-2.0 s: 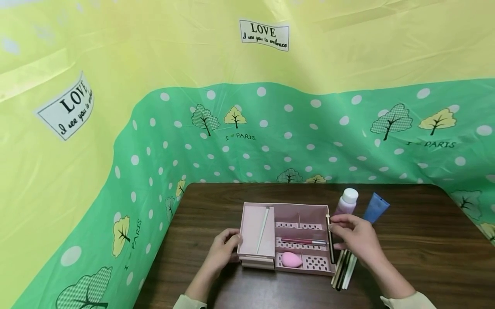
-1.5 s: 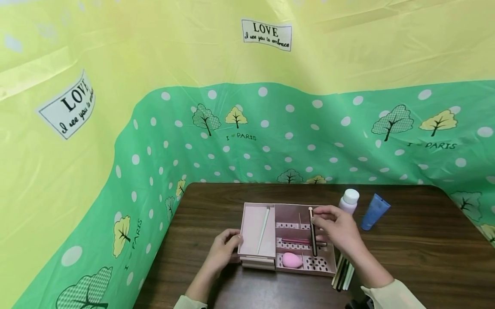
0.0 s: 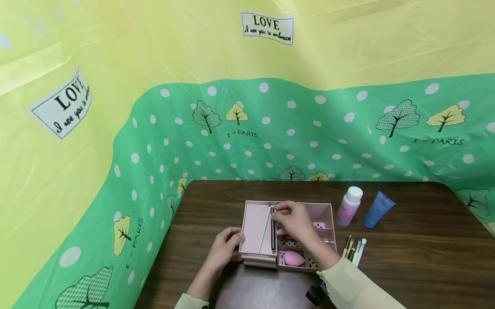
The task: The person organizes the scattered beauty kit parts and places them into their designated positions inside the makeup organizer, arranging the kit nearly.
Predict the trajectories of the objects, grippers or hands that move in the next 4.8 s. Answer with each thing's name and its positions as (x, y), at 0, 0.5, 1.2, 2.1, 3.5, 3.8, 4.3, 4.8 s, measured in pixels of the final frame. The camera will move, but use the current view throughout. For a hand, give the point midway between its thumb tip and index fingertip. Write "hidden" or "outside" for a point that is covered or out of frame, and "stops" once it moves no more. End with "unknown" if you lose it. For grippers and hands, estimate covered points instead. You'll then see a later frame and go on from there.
white makeup brush: (360, 254) (360, 254) (360, 254) (360, 254) (360, 254) (350, 270) (354, 267) (353, 267)
right hand: (281, 214) (281, 215) (290, 214) (321, 218) (367, 242) (369, 249) stops

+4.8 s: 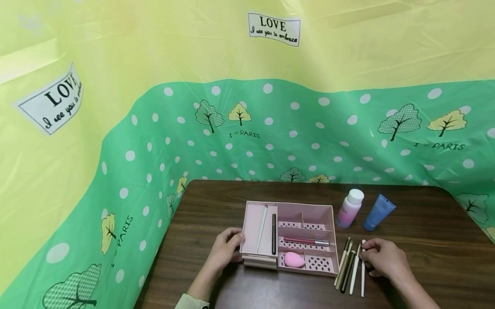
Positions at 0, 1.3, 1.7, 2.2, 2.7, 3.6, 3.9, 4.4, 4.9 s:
white makeup brush: (364, 268) (359, 259) (350, 253) (333, 242) (310, 235) (281, 229) (274, 225) (269, 226) (269, 229)
right hand: (371, 253) (367, 240) (357, 234) (340, 225) (319, 218) (289, 212) (283, 211) (279, 212) (279, 212)

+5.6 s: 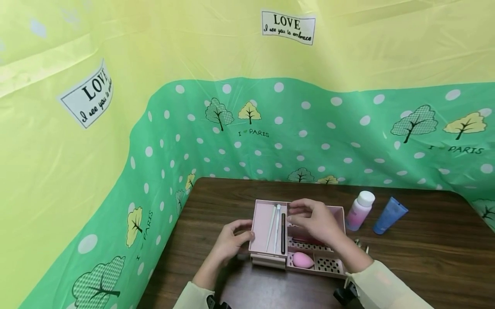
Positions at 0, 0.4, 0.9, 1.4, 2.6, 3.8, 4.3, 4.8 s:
cream makeup brush: (367, 251) (367, 251) (367, 251) (367, 251) (367, 251) (371, 274) (371, 270) (359, 261)
right hand: (298, 213) (308, 217) (324, 224) (338, 235) (368, 257) (377, 260) (379, 252) (365, 243)

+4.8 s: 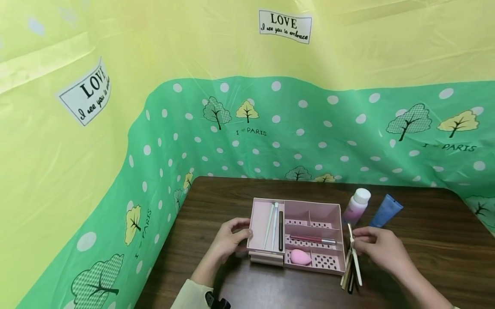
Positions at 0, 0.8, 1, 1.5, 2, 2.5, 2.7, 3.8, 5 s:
cream makeup brush: (355, 255) (329, 239) (323, 233) (305, 224) (285, 220) (269, 221) (263, 221) (256, 224) (256, 224)
right hand: (362, 240) (335, 227) (330, 222) (312, 212) (293, 209) (277, 210) (271, 211) (270, 210) (296, 212)

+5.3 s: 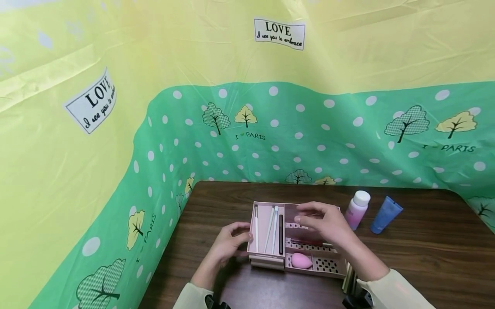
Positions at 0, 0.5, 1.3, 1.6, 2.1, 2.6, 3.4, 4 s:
black makeup brush: (355, 273) (355, 273) (355, 273) (355, 273) (355, 273) (357, 272) (360, 272) (353, 257)
right hand: (305, 214) (325, 216) (351, 234) (359, 244) (366, 255) (366, 258) (368, 257) (362, 241)

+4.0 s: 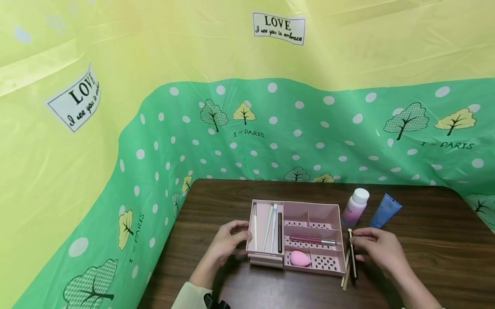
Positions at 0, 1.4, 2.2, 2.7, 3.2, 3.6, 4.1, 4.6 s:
black makeup brush: (353, 255) (317, 232) (288, 228) (275, 229) (263, 228) stops
right hand: (361, 238) (325, 215) (297, 211) (282, 212) (271, 212) (270, 213) (271, 214) (275, 213)

